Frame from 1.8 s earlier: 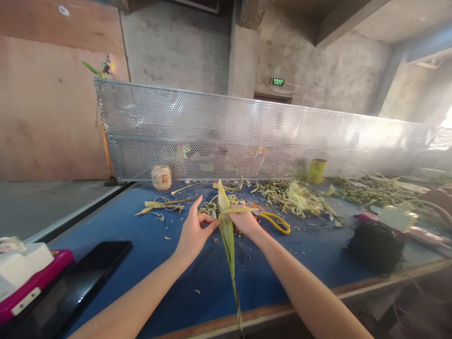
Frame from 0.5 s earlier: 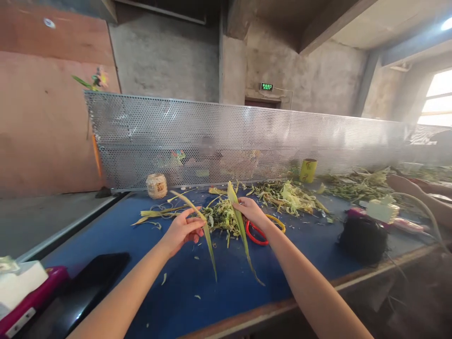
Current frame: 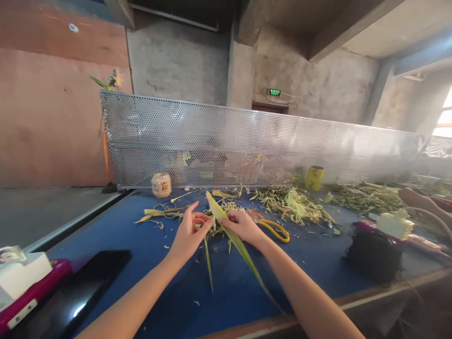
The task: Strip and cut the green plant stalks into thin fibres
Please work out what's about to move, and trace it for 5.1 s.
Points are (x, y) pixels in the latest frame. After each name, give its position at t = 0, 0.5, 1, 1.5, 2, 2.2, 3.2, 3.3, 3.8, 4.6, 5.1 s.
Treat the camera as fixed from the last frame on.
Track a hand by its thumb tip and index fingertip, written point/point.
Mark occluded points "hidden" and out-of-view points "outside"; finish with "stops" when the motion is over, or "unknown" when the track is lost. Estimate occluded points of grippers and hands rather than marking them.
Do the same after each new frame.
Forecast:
long green leaf split into strips: (234, 239) (232, 248) (230, 250) (231, 247) (219, 242) (218, 238) (299, 203) (298, 204) (288, 206) (242, 238) (236, 242)
long thin green leaf strip: hidden hidden hidden hidden hidden hidden (180, 208) (179, 206) (185, 210) (192, 222) (212, 261)
left hand: (211, 220)/(200, 202) (221, 229)/(213, 212) (220, 230)/(211, 213) (218, 228)/(210, 210) (214, 227)/(205, 209) (212, 226)/(205, 208) (175, 221)/(173, 203) (174, 220)/(173, 202) (186, 208)/(179, 201) (169, 200)/(159, 198) (203, 222)/(196, 205)
right hand: (221, 222)/(228, 227) (221, 226)/(229, 233) (222, 228)/(230, 235) (220, 224)/(231, 231) (227, 218)/(233, 229) (234, 213)/(238, 224) (313, 194)/(310, 205) (313, 195)/(311, 206) (279, 190)/(280, 201) (231, 216)/(234, 222) (224, 227)/(229, 232)

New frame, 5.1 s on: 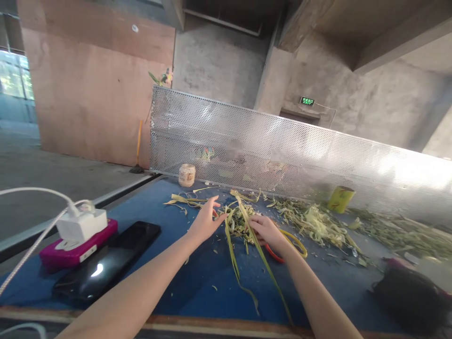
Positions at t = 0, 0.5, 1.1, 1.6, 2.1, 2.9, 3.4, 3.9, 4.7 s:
long green leaf split into strips: (256, 241) (244, 246) (245, 248) (246, 250) (243, 245) (294, 221) (355, 221) (341, 233) (244, 251)
long thin green leaf strip: (232, 252) (230, 273) stops
long thin green leaf strip: hidden hidden hidden hidden hidden hidden (224, 208) (220, 217) (230, 259)
left hand: (227, 215)/(221, 198) (240, 223)/(222, 204) (240, 228)/(223, 205) (239, 233)/(226, 207) (238, 230)/(223, 205) (229, 224)/(214, 204) (212, 211)/(197, 193) (212, 197)/(198, 188) (235, 218)/(221, 194)
right hand: (246, 224)/(249, 230) (239, 227)/(244, 233) (242, 229)/(250, 232) (244, 232)/(252, 235) (241, 229)/(250, 236) (314, 205)/(318, 216) (371, 214)/(370, 228) (332, 205)/(333, 215) (236, 227)/(242, 236)

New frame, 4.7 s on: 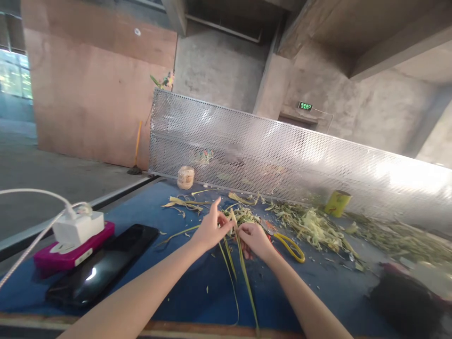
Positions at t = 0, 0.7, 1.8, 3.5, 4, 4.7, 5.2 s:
long green leaf split into strips: (242, 256) (240, 259) (225, 256) (222, 232) (224, 240) (226, 254) (223, 256)
long thin green leaf strip: (186, 231) (186, 231) (186, 231) (186, 231) (186, 231) (186, 231) (224, 221)
long thin green leaf strip: (227, 264) (230, 272) stops
left hand: (233, 222)/(220, 198) (239, 234)/(228, 209) (235, 236)/(223, 211) (213, 217)/(211, 208) (220, 209)/(223, 208) (214, 202)/(209, 187) (216, 223)/(217, 211)
right hand: (234, 231)/(240, 240) (237, 230)/(243, 241) (238, 233)/(246, 241) (211, 182)/(212, 180) (200, 185)/(200, 180) (239, 184)/(235, 182) (226, 229)/(229, 230)

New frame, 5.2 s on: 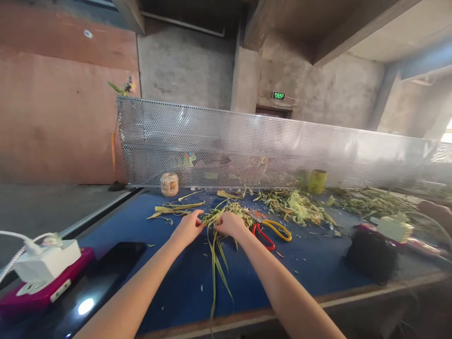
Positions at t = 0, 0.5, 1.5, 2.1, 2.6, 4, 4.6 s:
long green leaf split into strips: (215, 254) (223, 260) (223, 237) (223, 240) (233, 247) (219, 247) (228, 249)
short pointed green leaf strip: (227, 258) (227, 258) (227, 258) (227, 258) (227, 258) (227, 258) (217, 238)
long thin green leaf strip: (206, 221) (207, 246) (213, 248) hidden hidden hidden hidden
long thin green leaf strip: (222, 271) (222, 271) (222, 271) (228, 264) (225, 257) hidden hidden
left hand: (204, 224)/(204, 213) (212, 227)/(202, 214) (222, 221)/(217, 206) (225, 230)/(225, 212) (209, 220)/(203, 208) (219, 220)/(215, 210) (211, 216)/(205, 207)
right hand: (216, 228)/(219, 228) (221, 221)/(222, 228) (236, 194)/(241, 200) (233, 197)/(233, 199) (228, 210)/(232, 213) (220, 210)/(226, 218) (223, 207)/(225, 213)

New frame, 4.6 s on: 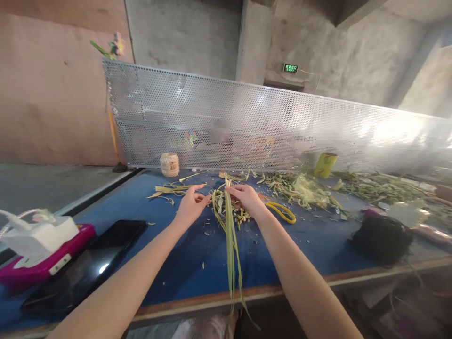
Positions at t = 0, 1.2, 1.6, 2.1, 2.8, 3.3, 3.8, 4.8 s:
long green leaf split into strips: (230, 231) (233, 234) (234, 228) (238, 221) (245, 219) (244, 224) (236, 223) (239, 226)
short pointed green leaf strip: (219, 218) (186, 175) (208, 201) hidden hidden hidden hidden hidden
pale husk scrap: hidden hidden hidden hidden (221, 188) (212, 183) (214, 175) (214, 190)
left hand: (213, 197)/(206, 187) (186, 178)/(172, 166) (207, 191)/(200, 181) (216, 207)/(216, 185) (219, 188)/(208, 167) (215, 183)/(203, 167) (213, 175)/(205, 159) (221, 191)/(213, 174)
right hand: (225, 188)/(227, 195) (227, 194)/(229, 198) (230, 184)/(228, 190) (242, 176)/(241, 180) (247, 177)/(246, 179) (234, 181)/(234, 186) (234, 182)/(234, 186) (229, 188)/(226, 192)

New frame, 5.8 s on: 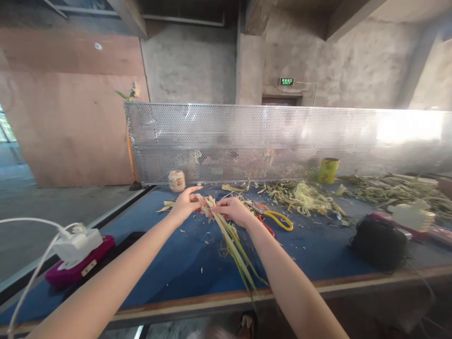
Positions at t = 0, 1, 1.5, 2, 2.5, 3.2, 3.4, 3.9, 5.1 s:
long green leaf split into strips: (230, 237) (232, 245) (233, 236) hidden hidden (264, 255) (228, 251) (215, 244) (223, 245)
pale husk scrap: (203, 204) (194, 210) (195, 213) (188, 217) (183, 213) (183, 213) (183, 213) hidden hidden
left hand: (208, 201)/(202, 188) (196, 198)/(192, 187) (194, 205)/(190, 194) (184, 197)/(177, 195) (224, 236)/(237, 219) (227, 210)/(226, 199) (216, 209)/(216, 199) (207, 210)/(205, 199) (207, 208)/(205, 200)
right hand: (212, 208)/(214, 210) (210, 218)/(211, 218) (215, 210)/(217, 212) unknown

